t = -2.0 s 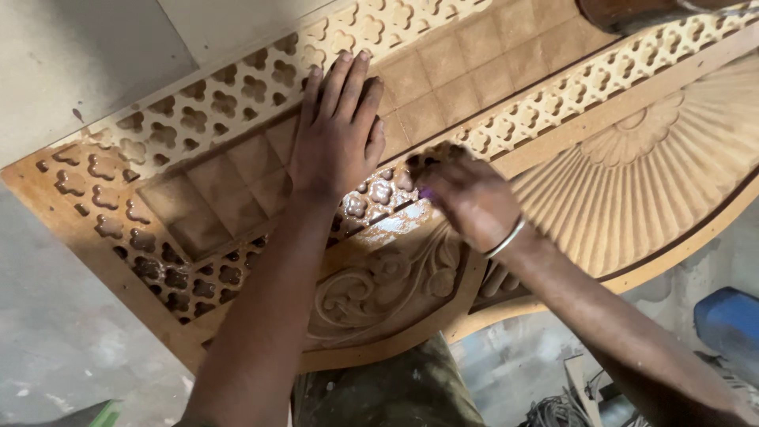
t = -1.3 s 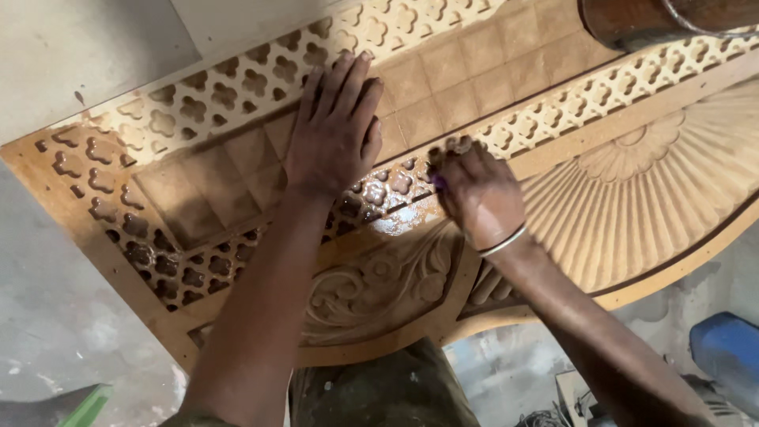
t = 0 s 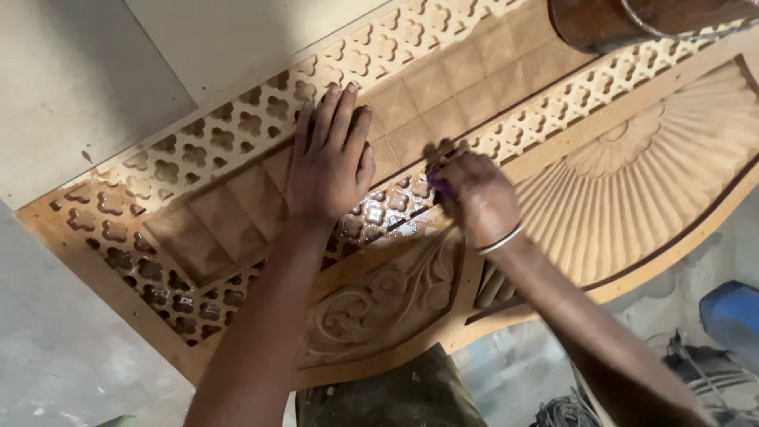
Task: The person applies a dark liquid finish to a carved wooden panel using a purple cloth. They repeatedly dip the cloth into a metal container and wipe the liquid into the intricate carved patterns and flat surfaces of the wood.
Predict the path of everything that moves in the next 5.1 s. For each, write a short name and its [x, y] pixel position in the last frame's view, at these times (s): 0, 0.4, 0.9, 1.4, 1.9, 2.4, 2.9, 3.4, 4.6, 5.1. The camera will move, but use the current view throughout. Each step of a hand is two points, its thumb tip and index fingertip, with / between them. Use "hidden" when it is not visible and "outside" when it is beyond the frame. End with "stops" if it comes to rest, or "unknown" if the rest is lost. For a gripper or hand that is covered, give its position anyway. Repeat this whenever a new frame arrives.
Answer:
purple cloth: [442, 186] [484, 154] [427, 176] [439, 172] [437, 172] [433, 167] [261, 263] [412, 189] [213, 342] [131, 280]
left hand: [366, 146]/[364, 110] [369, 150]/[366, 110] [370, 148]/[367, 110] [370, 142]/[367, 104] [372, 140]/[360, 91] [369, 138]/[358, 90] [277, 162]/[280, 126] [265, 184]/[258, 137] [101, 203]/[110, 176] [28, 222]/[27, 197]
right hand: [445, 182]/[445, 158] [474, 166]/[480, 146] [431, 190]/[430, 167] [437, 182]/[429, 163] [444, 174]/[429, 151] [454, 188]/[438, 158] [290, 307]/[268, 280] [412, 232]/[402, 206] [218, 375]/[191, 355] [162, 299]/[121, 288]

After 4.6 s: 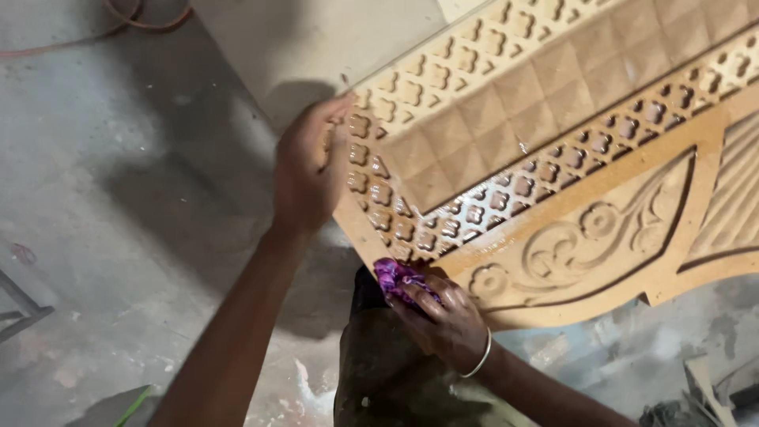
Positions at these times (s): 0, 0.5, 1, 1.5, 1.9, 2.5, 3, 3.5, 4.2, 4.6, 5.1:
purple cloth: [401, 281] [347, 211] [372, 152] [384, 144] outside [470, 104] [489, 76] outside outside outside outside
left hand: [345, 127]/[350, 104] [265, 154]/[265, 131] [308, 160]/[306, 130] [348, 165]/[346, 133] [455, 132]/[453, 97] [426, 109]/[409, 73] [420, 134]/[403, 104] [565, 94]/[532, 76] outside outside outside
right hand: [405, 314]/[386, 291] [372, 230]/[340, 217] [402, 195]/[377, 171] [411, 171]/[394, 143] outside [493, 136]/[473, 109] [481, 114]/[473, 69] outside outside outside outside

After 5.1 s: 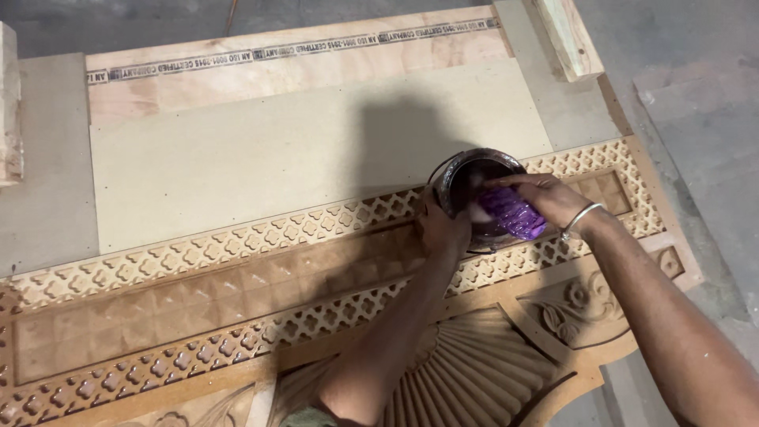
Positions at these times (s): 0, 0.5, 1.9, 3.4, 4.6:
purple cloth: [511, 212] [516, 201] [292, 337] [301, 338] [289, 357]
brown metal can with wire handle: [477, 199] [474, 231] stops
left hand: [470, 206]/[422, 180] [383, 244]/[365, 217] [269, 284]/[262, 256] [283, 280]/[274, 249] [278, 279]/[268, 248]
right hand: [507, 183]/[482, 179] [501, 204]/[493, 180] [299, 346]/[284, 326] [305, 339]/[299, 334] [287, 353]/[294, 340]

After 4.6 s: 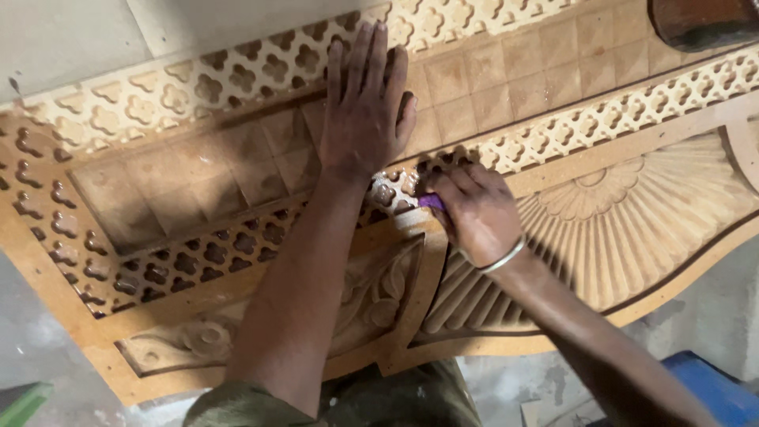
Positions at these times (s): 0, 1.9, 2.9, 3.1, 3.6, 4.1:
purple cloth: [432, 202] hidden [503, 167] [452, 182] [475, 171] [485, 164]
left hand: [417, 93]/[401, 38] [388, 106]/[378, 51] [398, 104]/[386, 49] stops
right hand: [429, 197]/[435, 180] [476, 199]/[474, 165] [485, 166]/[487, 152] [451, 185]/[454, 167] [472, 183]/[463, 160] [475, 186]/[462, 164]

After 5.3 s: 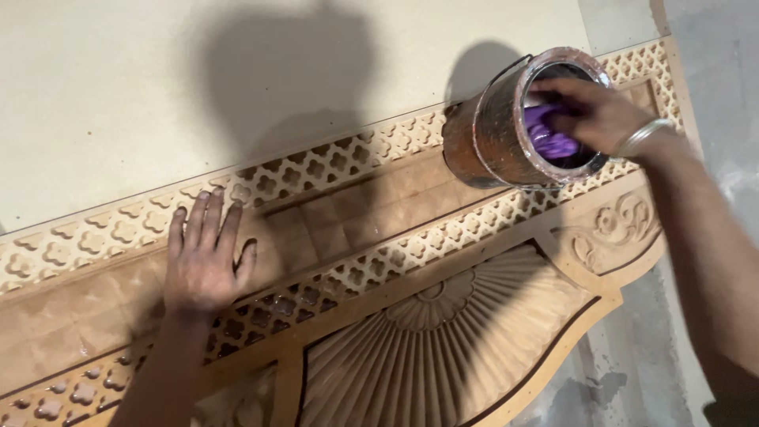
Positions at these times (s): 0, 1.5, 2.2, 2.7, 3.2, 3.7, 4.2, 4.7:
purple cloth: [550, 130] [331, 284] [345, 285] [351, 277] [372, 271] [354, 275] [363, 270] [369, 272]
right hand: [557, 125]/[536, 92] [340, 301]/[319, 276] [360, 304]/[336, 286] [360, 298]/[349, 267] [382, 286]/[361, 263] [376, 278]/[342, 261] [362, 275]/[362, 257] [373, 281]/[371, 265]

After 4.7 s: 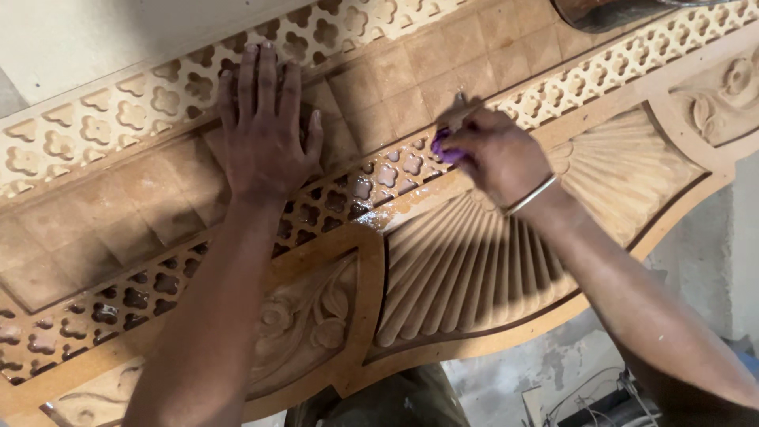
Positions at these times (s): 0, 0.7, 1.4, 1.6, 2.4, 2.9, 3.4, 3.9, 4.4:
purple cloth: [447, 147] [444, 146] [442, 160] [477, 152] [476, 146] [481, 158] [460, 162] [477, 142] [479, 137]
right hand: [452, 157]/[450, 137] [441, 151]/[449, 122] [445, 181]/[434, 165] [468, 176]/[464, 148] [480, 154]/[473, 123] [473, 174]/[475, 153] [465, 174]/[450, 151] [475, 153]/[473, 131] [478, 152]/[476, 124]

